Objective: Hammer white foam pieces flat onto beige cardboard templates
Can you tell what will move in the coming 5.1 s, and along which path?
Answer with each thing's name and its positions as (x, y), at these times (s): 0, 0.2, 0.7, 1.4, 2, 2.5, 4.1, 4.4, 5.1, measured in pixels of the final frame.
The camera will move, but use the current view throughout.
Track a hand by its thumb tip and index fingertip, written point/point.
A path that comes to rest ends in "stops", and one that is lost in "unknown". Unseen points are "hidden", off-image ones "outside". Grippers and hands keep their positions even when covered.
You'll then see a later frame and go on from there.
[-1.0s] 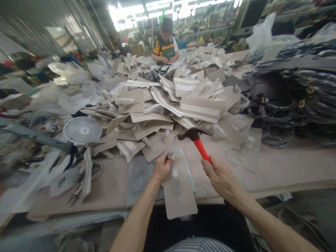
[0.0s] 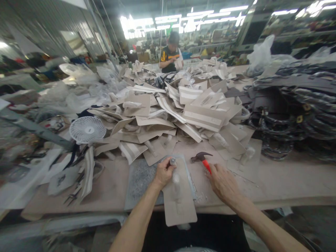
claw hammer with red and black handle: (209, 169) (218, 178) (218, 178) (210, 169) (206, 158) (241, 130) (214, 175) stops
metal punch wrapped in white tape: (172, 162) (172, 162) (156, 150) (167, 161) (172, 163) (172, 163) hidden hidden (146, 159)
beige panel with wrapped handle: (89, 172) (89, 172) (89, 172) (89, 172) (89, 172) (89, 172) (89, 172) (117, 178) (184, 194)
left hand: (175, 166)/(176, 163) (175, 166)/(175, 162) (163, 153)/(158, 148) (171, 162)/(170, 160) (173, 167)/(175, 163) (173, 167)/(175, 163) unknown
right hand: (209, 173)/(208, 169) (184, 190)/(172, 184) (175, 179)/(177, 177) (204, 174)/(208, 169) (203, 166)/(207, 176) (213, 153)/(215, 159) unknown

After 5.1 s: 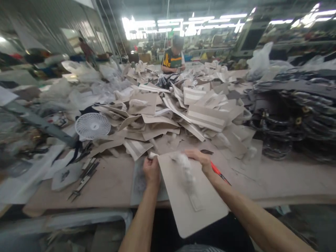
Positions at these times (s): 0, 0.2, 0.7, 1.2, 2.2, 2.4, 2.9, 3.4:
claw hammer with red and black handle: (217, 172) (217, 172) (217, 172) (215, 170) (199, 163) (201, 166) (220, 177) (220, 177)
metal punch wrapped in white tape: (152, 155) (154, 156) (173, 158) (173, 159) (176, 162) (175, 161) (174, 159) (171, 152)
beige panel with wrapped handle: (190, 189) (181, 188) (182, 189) (182, 191) (183, 192) (182, 191) (182, 187) (185, 190)
left hand: (156, 155)/(153, 154) (159, 156)/(156, 153) (177, 159)/(175, 157) (177, 161)/(175, 157) (177, 165)/(179, 161) (177, 166)/(179, 161) (177, 161)/(174, 157) (176, 154)/(173, 150)
right hand: (185, 160)/(181, 157) (188, 172)/(182, 169) (199, 170)/(189, 166) (219, 178)/(220, 177) (209, 164)/(211, 170) (209, 174)/(212, 177) (183, 195)/(177, 190) (181, 177)/(182, 171)

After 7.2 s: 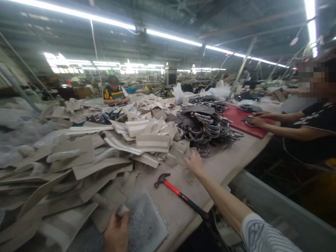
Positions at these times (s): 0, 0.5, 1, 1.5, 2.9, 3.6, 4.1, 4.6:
claw hammer with red and black handle: (180, 195) (180, 195) (180, 195) (180, 195) (159, 164) (161, 189) (153, 178) (157, 170)
metal punch wrapped in white tape: (122, 211) (122, 211) (108, 215) (128, 199) (134, 200) stops
beige panel with wrapped handle: (191, 160) (196, 176) (146, 230) (147, 233) (149, 232) (149, 236) (149, 235) (148, 232)
left hand: (128, 211)/(124, 208) (128, 210)/(124, 207) (114, 212)/(108, 210) (133, 197)/(130, 194) (136, 202)/(137, 197) stops
right hand: (185, 157)/(190, 151) (194, 163)/(195, 160) (139, 208)/(137, 203) (136, 218)/(134, 213) (158, 172)/(162, 177) (162, 194)/(167, 200) (157, 184)/(162, 188) (158, 186)/(161, 190)

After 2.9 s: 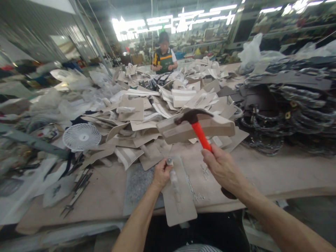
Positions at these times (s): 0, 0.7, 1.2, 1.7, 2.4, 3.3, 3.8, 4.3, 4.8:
claw hammer with red and black handle: (205, 142) (199, 167) (195, 154) (201, 148) (222, 182) (227, 182) (227, 182) (219, 180) (206, 172)
metal punch wrapped in white tape: (170, 163) (169, 164) (170, 163) (170, 162) (170, 163) (156, 149) (165, 157) stops
left hand: (172, 166)/(173, 162) (172, 166)/(173, 161) (171, 165)/(172, 161) (172, 166)/(173, 163) (173, 166)/(172, 160) (161, 151)/(157, 148) (170, 159)/(168, 157) (170, 161)/(170, 158) (170, 161)/(170, 159)
right hand: (202, 151)/(205, 157) (199, 171)/(202, 179) (198, 162)/(202, 167) (198, 163)/(200, 168) (222, 185)/(225, 193) (174, 181)/(174, 174) (180, 176)/(181, 171) (217, 182)/(220, 184) (204, 177)/(208, 186)

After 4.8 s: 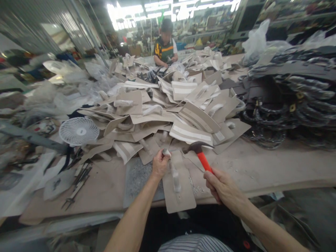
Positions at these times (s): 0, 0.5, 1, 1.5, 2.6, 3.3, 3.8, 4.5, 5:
claw hammer with red and black handle: (207, 167) (193, 162) (193, 142) (206, 163) (233, 182) (233, 182) (233, 182) (233, 182) (223, 174)
metal punch wrapped in white tape: (166, 153) (168, 154) (170, 155) (170, 156) (158, 154) (159, 154) (150, 153) (164, 154) (166, 155)
beige panel with wrapped handle: (191, 134) (191, 134) (191, 134) (191, 134) (191, 134) (199, 126) (178, 184) stops
left hand: (170, 155)/(170, 153) (170, 156)/(170, 152) (172, 158)/(173, 154) (172, 159)/(173, 154) (161, 154)/(163, 156) (164, 154)/(162, 153) (154, 154)/(152, 151) (168, 155)/(167, 154) (169, 157)/(169, 155)
right hand: (204, 171)/(208, 180) (194, 165)/(198, 173) (195, 149)/(198, 154) (208, 168)/(209, 174) (153, 168)/(151, 163) (202, 128)/(202, 131) (180, 177)/(179, 163) (205, 171)/(206, 163) (221, 177)/(222, 176)

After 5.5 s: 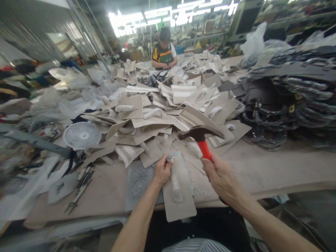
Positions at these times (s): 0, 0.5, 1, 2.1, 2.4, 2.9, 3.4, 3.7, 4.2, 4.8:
claw hammer with red and black handle: (206, 153) (194, 145) (208, 172) (217, 182) (217, 182) (217, 182) (213, 181) (205, 156) (195, 153) (216, 180)
right hand: (201, 162)/(203, 168) (194, 151)/(198, 157) (209, 174)/(209, 172) (172, 175)/(171, 167) (177, 178)/(176, 175) (175, 179)/(176, 175) (215, 187)/(217, 189) (200, 166)/(201, 171) (196, 160)/(196, 163) (186, 181)/(188, 169)

